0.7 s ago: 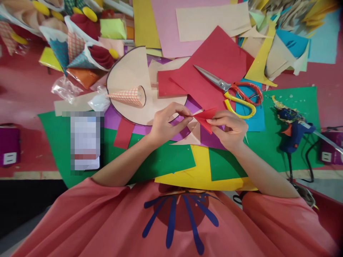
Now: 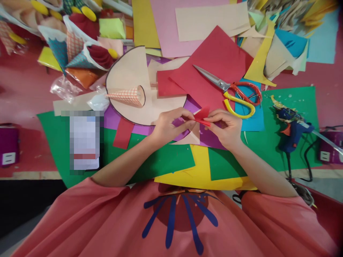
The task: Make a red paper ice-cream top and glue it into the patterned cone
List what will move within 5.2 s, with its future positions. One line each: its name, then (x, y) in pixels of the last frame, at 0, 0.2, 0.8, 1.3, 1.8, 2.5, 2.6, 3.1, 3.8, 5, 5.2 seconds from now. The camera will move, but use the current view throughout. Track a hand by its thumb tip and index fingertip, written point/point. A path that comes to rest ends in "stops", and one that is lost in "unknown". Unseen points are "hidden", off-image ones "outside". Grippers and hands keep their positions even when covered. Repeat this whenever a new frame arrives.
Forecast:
small folded red paper triangle: (202, 117) (202, 115) (203, 117) (195, 121) (193, 125) (197, 122) (197, 124) (202, 132) (204, 133) (195, 121) (192, 124)
left hand: (195, 121)/(192, 120) (195, 120)/(191, 121) (190, 117)/(194, 116) (189, 116)/(192, 116) (192, 118)/(190, 113) (199, 121)/(189, 128) (199, 123)/(188, 130) (202, 132)/(193, 137) (202, 134)/(197, 139) (197, 120)/(191, 125) (197, 127)/(193, 130)
right hand: (202, 122)/(203, 123) (202, 122)/(204, 121) (201, 122)/(211, 112) (200, 122)/(204, 120) (196, 126)/(196, 126) (198, 124)/(202, 129) (197, 125)/(201, 130) (199, 123)/(203, 130) (203, 122)/(207, 128) (196, 124)/(198, 127) (196, 128)/(198, 131)

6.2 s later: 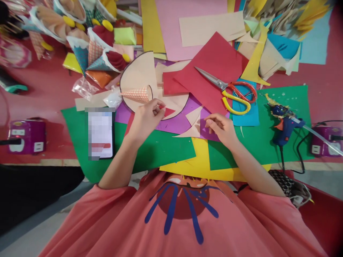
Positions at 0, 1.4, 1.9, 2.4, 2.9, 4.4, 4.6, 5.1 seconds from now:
red paper rectangle: (175, 83) (204, 123) (192, 129) (193, 129) (193, 128) (199, 123) (204, 125) (199, 110)
left hand: (164, 111)/(165, 109) (182, 140)/(190, 131) (193, 146)/(194, 138) (196, 146)/(195, 137) (199, 150)/(196, 136) (196, 130)/(193, 134) (198, 130)/(197, 133) (195, 112)/(192, 113)
right hand: (206, 120)/(204, 123) (219, 129)/(226, 113) (211, 140)/(205, 139) (214, 138)/(219, 120) (213, 141)/(202, 134) (203, 125)/(205, 113) (209, 128)/(210, 117) (202, 104)/(205, 98)

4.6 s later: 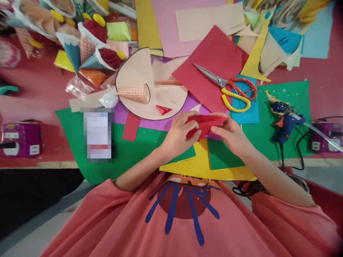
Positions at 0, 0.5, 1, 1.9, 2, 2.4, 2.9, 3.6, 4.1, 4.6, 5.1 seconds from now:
red paper rectangle: (204, 124) (199, 109) (197, 115) (198, 117) (198, 117) (198, 117) (197, 119) stops
left hand: (198, 129)/(196, 132) (194, 110)/(191, 112) (198, 111)/(194, 109) (200, 112)/(184, 122) (200, 112)/(184, 122) (200, 111)/(182, 122) (197, 112)/(196, 107) (194, 110)/(196, 107) stops
right hand: (209, 127)/(210, 116) (201, 102)/(204, 96) (201, 105)/(205, 99) (200, 106)/(204, 101) (200, 105)/(205, 102) (200, 106)/(206, 103) (199, 108)/(204, 104) (203, 104)/(203, 104) (203, 105)/(204, 106) stops

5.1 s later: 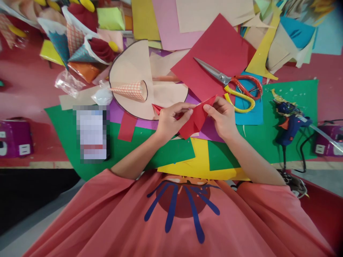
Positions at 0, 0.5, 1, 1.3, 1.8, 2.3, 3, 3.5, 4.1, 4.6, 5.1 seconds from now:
red paper rectangle: (196, 119) (197, 119) (198, 119) (199, 119) (199, 119) (198, 119) (198, 121) (199, 120) (198, 120) (193, 134) (193, 133)
left hand: (194, 110)/(197, 106) (192, 111)/(198, 106) (192, 113)/(200, 108) (192, 114)/(201, 108) (192, 114)/(200, 109) (192, 113)/(198, 108) (192, 115)/(200, 110) (192, 113)/(200, 109) (192, 112)/(199, 109) (197, 118)/(193, 123) (196, 116)/(183, 123)
right hand: (203, 105)/(205, 107) (210, 101)/(211, 103) (214, 98)/(213, 100) (214, 98)/(213, 101) (218, 96)/(213, 100) (214, 98)/(213, 104) (211, 100)/(212, 107) (214, 99)/(212, 104) (210, 101)/(211, 111) (197, 113)/(206, 122) (194, 117)/(199, 125)

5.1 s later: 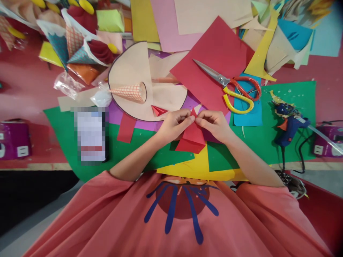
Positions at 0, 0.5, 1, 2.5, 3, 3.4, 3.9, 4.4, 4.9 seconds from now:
red paper rectangle: (192, 134) (191, 128) (192, 124) (192, 134) (207, 117) (198, 108) (198, 117) (200, 119) (197, 119)
left hand: (195, 118)/(182, 124) (188, 106)/(175, 119) (188, 104)/(177, 117) (193, 109)/(187, 119) (187, 111)/(192, 89) (193, 112)/(194, 105) (199, 126)/(201, 105) (197, 119)/(198, 110) (192, 111)/(196, 109)
right hand: (193, 118)/(198, 126) (194, 119)/(199, 123) (196, 114)/(200, 121) (200, 130)/(205, 139) (215, 116)/(219, 125) (202, 110)/(203, 94) (200, 119)/(198, 109) (210, 108)/(202, 106) (204, 110)/(202, 106)

